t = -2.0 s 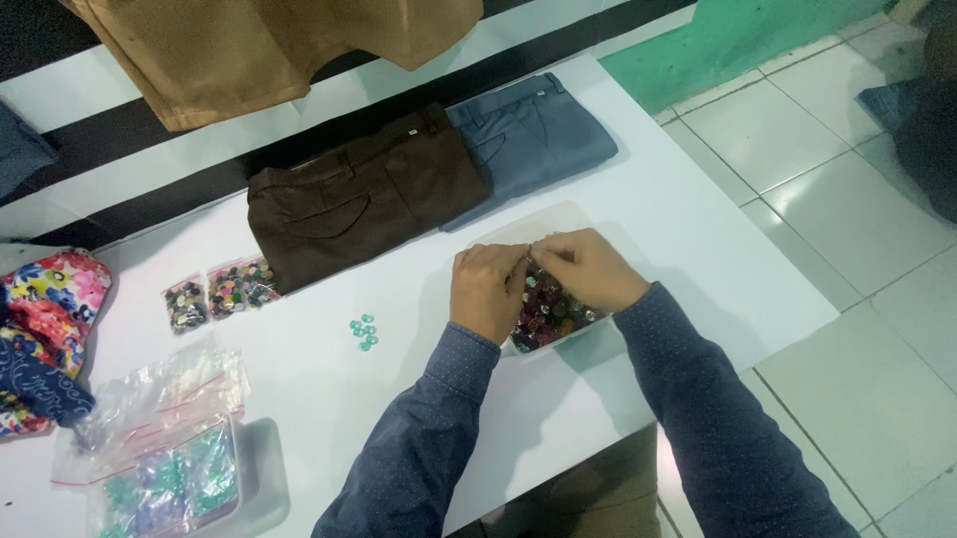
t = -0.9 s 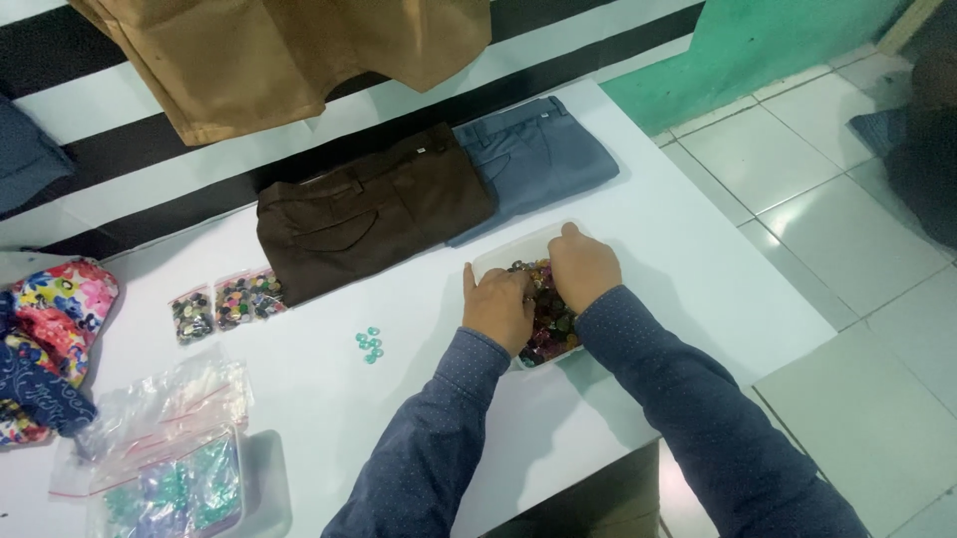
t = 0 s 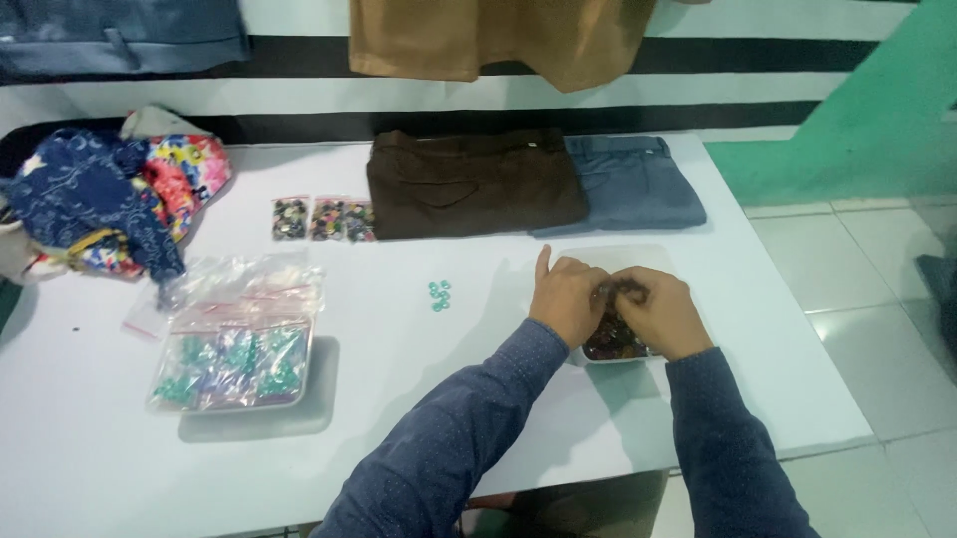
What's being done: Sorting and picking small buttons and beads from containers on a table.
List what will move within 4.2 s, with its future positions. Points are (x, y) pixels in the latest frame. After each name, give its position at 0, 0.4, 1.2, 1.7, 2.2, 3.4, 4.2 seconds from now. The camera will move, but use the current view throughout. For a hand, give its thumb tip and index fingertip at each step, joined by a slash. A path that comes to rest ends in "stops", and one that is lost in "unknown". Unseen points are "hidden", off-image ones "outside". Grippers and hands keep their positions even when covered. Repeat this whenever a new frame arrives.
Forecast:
small clear zip bag: hidden hidden hidden hidden hidden (251, 281) (415, 224)
left hand: (600, 295)/(606, 283) (513, 312)/(522, 296) (432, 320)/(430, 311) (427, 323)/(423, 310) (423, 328)/(417, 311) (230, 283)/(239, 271) (404, 245)/(407, 239)
right hand: (619, 297)/(606, 280) (522, 302)/(515, 290) (443, 316)/(444, 306) (440, 324)/(443, 306) (434, 315)/(434, 302) (257, 286)/(256, 284) (416, 258)/(408, 247)

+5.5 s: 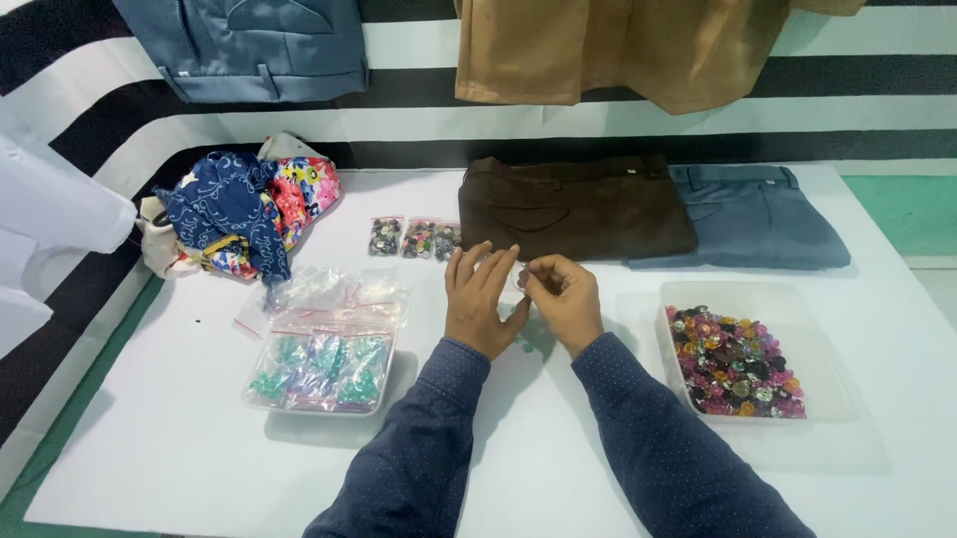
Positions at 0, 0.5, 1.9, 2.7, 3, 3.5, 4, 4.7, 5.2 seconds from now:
small clear zip bag: (519, 279) (511, 289) (501, 293) (490, 287) (497, 288) (524, 308) (470, 276) (489, 281) (516, 296)
left hand: (521, 300)/(517, 249) (518, 301)/(514, 260) (519, 299)/(505, 270) (509, 288)/(493, 258) (513, 292)/(496, 261) (543, 317)/(531, 282) (491, 276)/(468, 251) (508, 284)/(488, 255) (536, 301)/(520, 268)
right hand: (523, 278)/(522, 271) (519, 278)/(524, 280) (519, 281)/(506, 276) (516, 345)/(514, 343) (516, 334)/(515, 328) (539, 298)/(530, 288) (551, 301)/(531, 290) (531, 312)/(517, 310) (533, 284)/(523, 274)

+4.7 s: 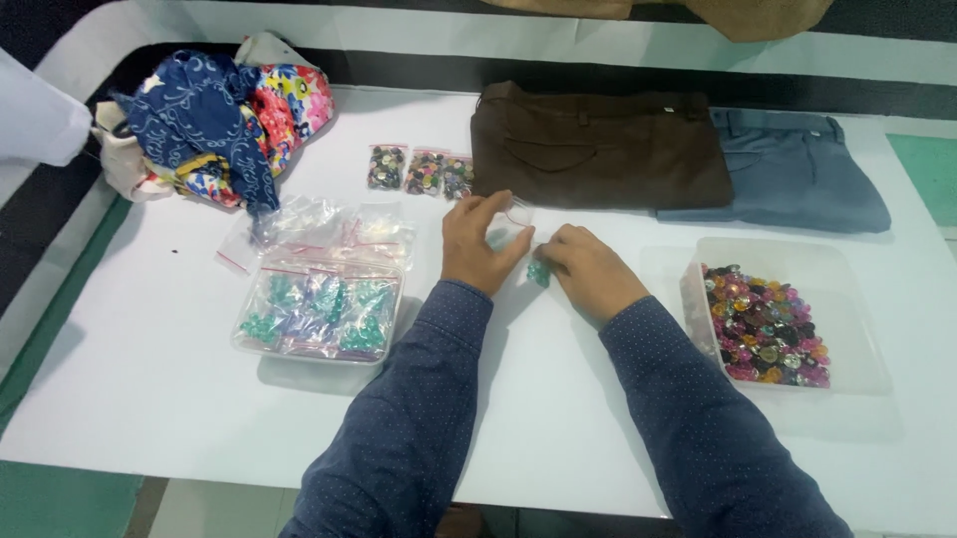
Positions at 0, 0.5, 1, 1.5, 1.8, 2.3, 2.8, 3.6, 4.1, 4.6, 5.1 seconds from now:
small clear zip bag: (508, 226) (539, 244) (512, 227) (511, 228) (515, 230) (512, 229) (516, 233) (537, 244) (497, 222) (515, 235) (540, 250)
bunch of teal buttons: (538, 272) (552, 282) (552, 282) (540, 275) (543, 274) (535, 275) (539, 276) (569, 243) (488, 240) (506, 251) (534, 265)
left hand: (530, 231)/(509, 196) (560, 251)/(545, 213) (537, 232)/(513, 198) (537, 231)/(515, 200) (539, 235)/(516, 203) (539, 232)/(515, 203) (541, 236)/(520, 206) (553, 254)/(541, 218) (523, 228)/(500, 196) (539, 240)/(518, 208) (553, 256)/(548, 217)
right hand: (554, 263)/(537, 260) (566, 233)/(555, 220) (558, 264)/(531, 253) (556, 276)/(539, 273) (556, 269)/(543, 263) (546, 276)/(537, 269) (551, 285)/(544, 281) (569, 242)/(568, 234) (530, 277)/(532, 258) (551, 264)/(545, 255) (552, 250)/(563, 236)

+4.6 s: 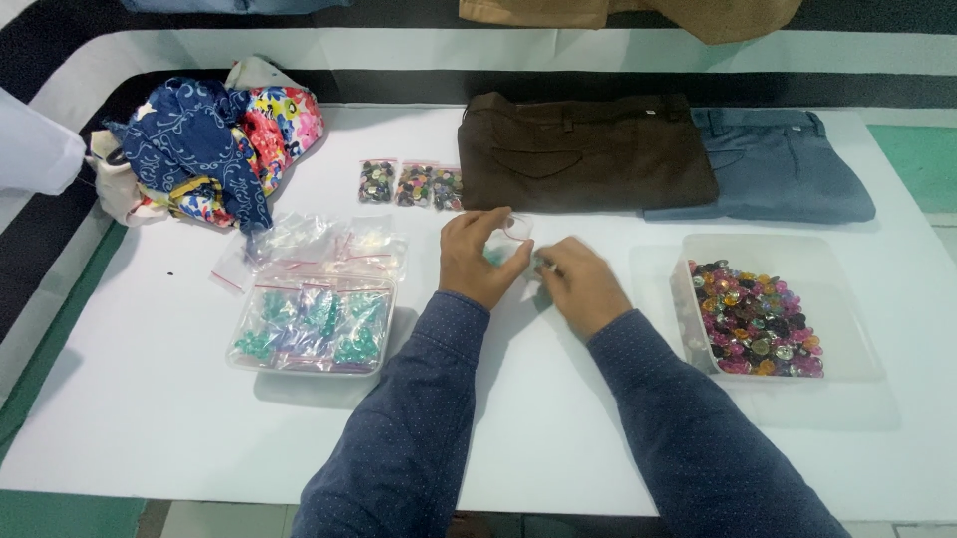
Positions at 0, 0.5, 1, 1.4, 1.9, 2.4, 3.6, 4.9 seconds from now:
small clear zip bag: (507, 241) (532, 253) (539, 257) (534, 267) (542, 270) (552, 260) (525, 323) (338, 315)
bunch of teal buttons: (496, 256) (526, 267) (535, 270) (541, 272) (548, 275) (559, 265) (531, 331) (338, 327)
left hand: (531, 245)/(509, 214) (546, 260)/(538, 221) (549, 251)/(545, 247) (516, 255)/(509, 261) (517, 259)/(516, 256) (524, 250)/(521, 249) (471, 355)/(468, 330) (288, 367)/(272, 341)
right hand: (544, 267)/(538, 259) (543, 253)/(553, 239) (560, 243)/(555, 242) (551, 273)/(546, 272) (555, 271)/(548, 266) (545, 272)/(554, 240) (517, 353)/(518, 331) (300, 319)/(294, 311)

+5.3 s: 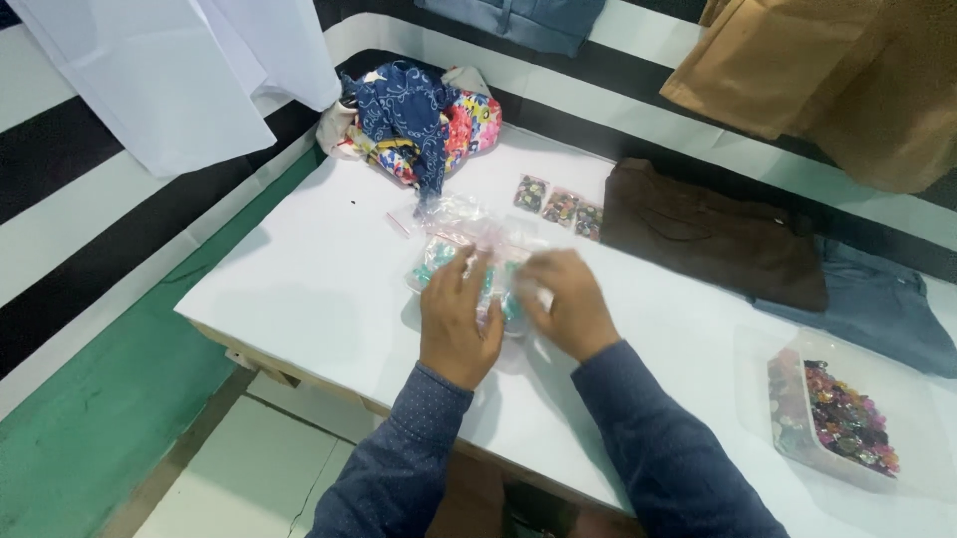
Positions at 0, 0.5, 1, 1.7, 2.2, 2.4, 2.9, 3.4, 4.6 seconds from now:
bunch of teal buttons: (508, 302) (516, 284) stops
left hand: (495, 299)/(489, 250) (515, 335)/(515, 307) (605, 412)/(597, 359) (749, 403)/(773, 384) (848, 363)/(885, 365) (848, 371)/(872, 365) (830, 362)/(861, 356) (832, 364)/(857, 361) (833, 351)/(851, 356)
right hand: (515, 286)/(515, 274) (528, 316)/(524, 278) (625, 326)/(628, 298) (810, 447)/(793, 427) (894, 453)/(858, 447) (857, 422)/(824, 418) (928, 420)/(910, 392) (905, 424)/(868, 413) (844, 417)/(832, 392)

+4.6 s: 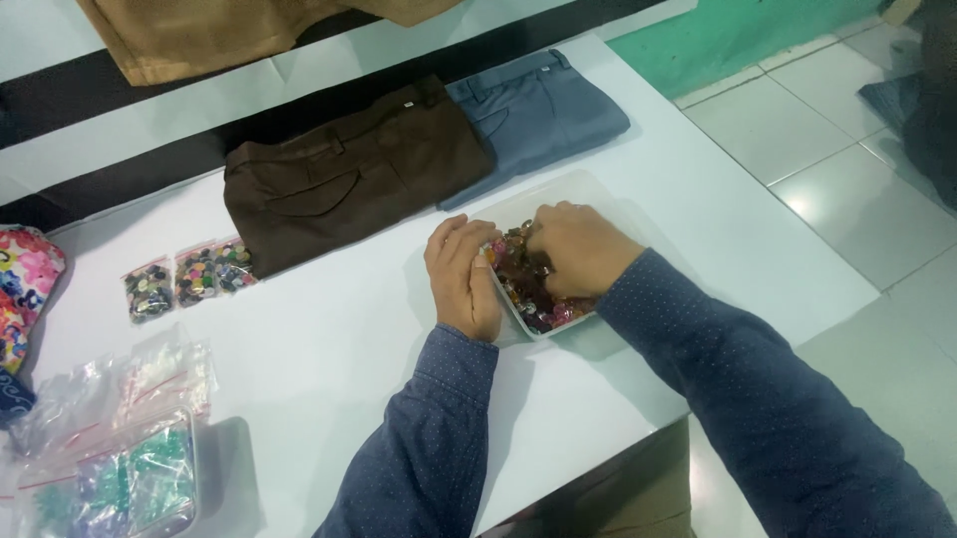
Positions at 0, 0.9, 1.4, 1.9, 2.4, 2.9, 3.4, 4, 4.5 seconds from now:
clear tub of multicolored buttons: (550, 262) (554, 259) (565, 252) (573, 256) (572, 252) (570, 253) (566, 251) (563, 251) (561, 259)
left hand: (475, 257)/(501, 236) (497, 252)/(513, 238) (571, 258)/(565, 248) (560, 246)/(563, 241) (553, 231)/(535, 237) (538, 240)/(535, 239) (536, 239)/(539, 234) (535, 248)/(536, 245) (529, 240)/(540, 230)
right hand: (553, 276)/(534, 256) (593, 208)/(573, 196) (625, 167)/(610, 164) (631, 168)/(611, 170) (664, 151)/(627, 149) (651, 154)/(619, 154) (639, 155)/(611, 161) (625, 163)/(603, 168) (613, 171)/(594, 182)

